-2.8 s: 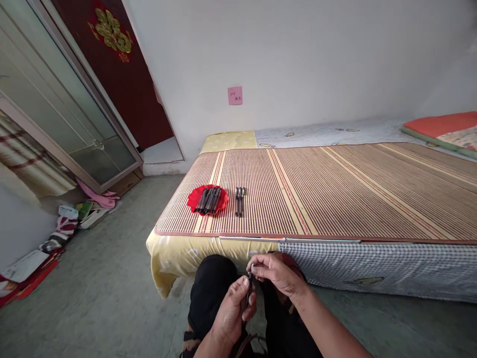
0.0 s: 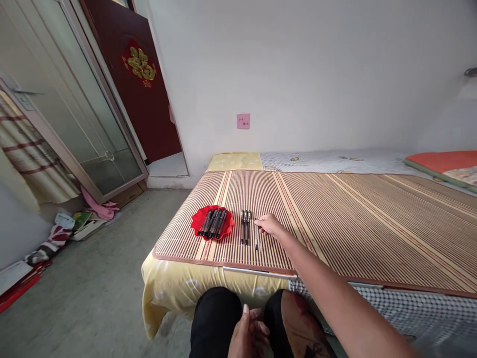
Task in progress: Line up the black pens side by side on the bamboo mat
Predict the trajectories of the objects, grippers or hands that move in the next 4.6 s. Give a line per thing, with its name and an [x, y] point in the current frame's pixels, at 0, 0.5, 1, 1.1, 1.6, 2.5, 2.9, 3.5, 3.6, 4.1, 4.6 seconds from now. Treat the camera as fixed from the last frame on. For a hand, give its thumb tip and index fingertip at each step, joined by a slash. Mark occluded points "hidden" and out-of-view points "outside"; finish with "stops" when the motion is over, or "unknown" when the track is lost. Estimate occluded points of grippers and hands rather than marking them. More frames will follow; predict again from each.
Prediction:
left hand: [247, 302]/[262, 311] [249, 300]/[264, 316] [248, 304]/[265, 321] [248, 305]/[266, 322] [250, 306]/[267, 323] [252, 307]/[269, 325] [256, 307]/[269, 326] stops
right hand: [253, 221]/[257, 225] [254, 229]/[255, 228] [259, 252]/[253, 239] [258, 251]/[251, 239] [257, 247]/[249, 238] [257, 244]/[251, 235] [262, 249]/[252, 234] [258, 247]/[252, 233] stops

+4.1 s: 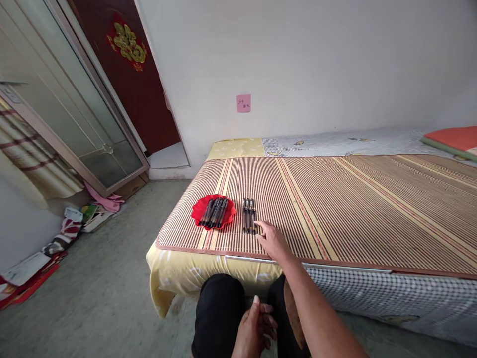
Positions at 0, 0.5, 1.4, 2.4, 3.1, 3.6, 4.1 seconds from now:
right hand: [259, 235]/[253, 222] [259, 234]/[253, 221] [256, 234]/[252, 222] [263, 232]/[255, 222] [256, 233]/[242, 226] [256, 232]/[243, 223] [261, 227]/[252, 221]

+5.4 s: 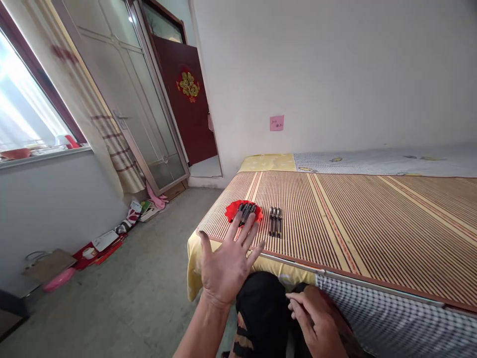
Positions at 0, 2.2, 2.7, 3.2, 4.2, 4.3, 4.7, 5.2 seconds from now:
black pen: [240, 212] [240, 210] [245, 200] [280, 197] [263, 201] stops
pen cap: hidden hidden [246, 191] [281, 187] [301, 195] [291, 205] [286, 213] [288, 212]
left hand: [203, 229]/[239, 212] [237, 213]/[237, 212] [246, 205]/[243, 207] [282, 200]/[275, 205] [268, 194]/[264, 201] stops

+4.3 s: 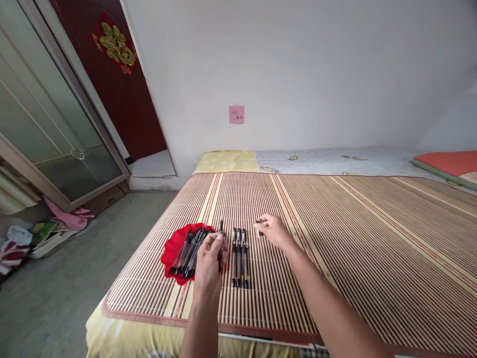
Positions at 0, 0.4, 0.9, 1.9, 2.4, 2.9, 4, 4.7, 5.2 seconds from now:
black pen: [221, 245] [219, 245] [220, 247] [226, 246] [227, 250] [239, 248] [254, 249] [258, 262] [257, 261]
pen cap: [258, 230] [252, 237] stops
left hand: [225, 233]/[220, 240] [224, 234]/[219, 240] [225, 234]/[221, 241] [231, 236]/[226, 244] [232, 237]/[228, 245] [245, 241]/[237, 241] [258, 247]/[260, 248] [262, 246]/[264, 259] [263, 246]/[260, 254]
right hand: [257, 223]/[257, 224] [252, 229]/[251, 231] [255, 243]/[247, 228] [251, 243]/[246, 226] [248, 240]/[246, 228] [260, 221]/[256, 221] [264, 230]/[264, 237] [264, 234]/[257, 236] [264, 235]/[257, 237]

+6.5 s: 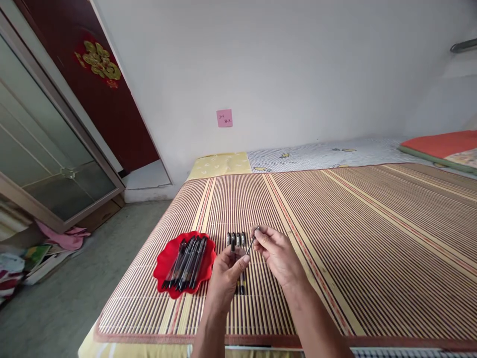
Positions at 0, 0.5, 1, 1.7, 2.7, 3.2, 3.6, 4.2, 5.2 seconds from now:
black pen: [245, 254] [242, 254] [244, 266] [246, 272] stops
left hand: [250, 255]/[245, 255] [249, 252]/[247, 256] [241, 249]/[250, 246] [224, 251]/[225, 249] [226, 253]/[227, 250] [227, 252]/[227, 249] [227, 251]/[228, 250] [226, 252]/[227, 250] [234, 265]/[243, 259]
right hand: [254, 232]/[251, 229] [250, 232]/[247, 232] [241, 241]/[245, 244] [249, 249]/[250, 253] [250, 255]/[246, 248] [252, 252]/[245, 250] [254, 253]/[246, 253] stops

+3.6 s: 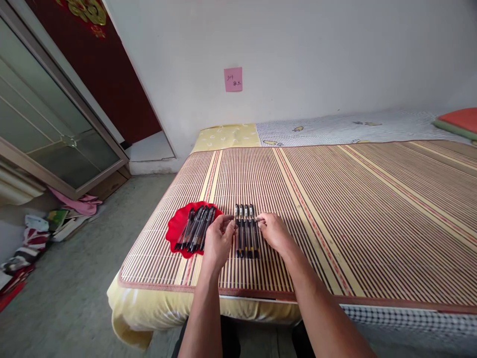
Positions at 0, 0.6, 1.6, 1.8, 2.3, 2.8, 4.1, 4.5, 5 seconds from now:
left hand: [237, 220]/[236, 219] [236, 220]/[236, 219] [243, 232]/[252, 227] [244, 242]/[261, 240] [244, 246]/[260, 247] [245, 245]/[259, 246] [243, 242]/[261, 238] [245, 244]/[260, 243] [253, 248]/[261, 245]

